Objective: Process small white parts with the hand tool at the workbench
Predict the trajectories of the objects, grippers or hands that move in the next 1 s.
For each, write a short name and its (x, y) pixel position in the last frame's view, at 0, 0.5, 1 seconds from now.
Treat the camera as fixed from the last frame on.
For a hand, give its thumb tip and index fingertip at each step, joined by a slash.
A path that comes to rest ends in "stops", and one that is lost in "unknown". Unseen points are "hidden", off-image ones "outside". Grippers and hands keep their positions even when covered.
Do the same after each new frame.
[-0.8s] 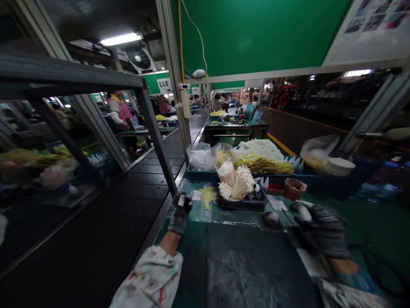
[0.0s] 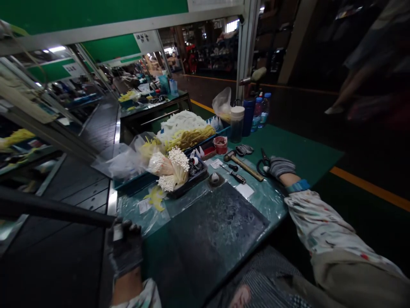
black-handled scissors: (264, 163) (259, 158) (249, 154)
right hand: (263, 168)/(269, 164) (259, 162)/(265, 160) (248, 157)/(251, 153)

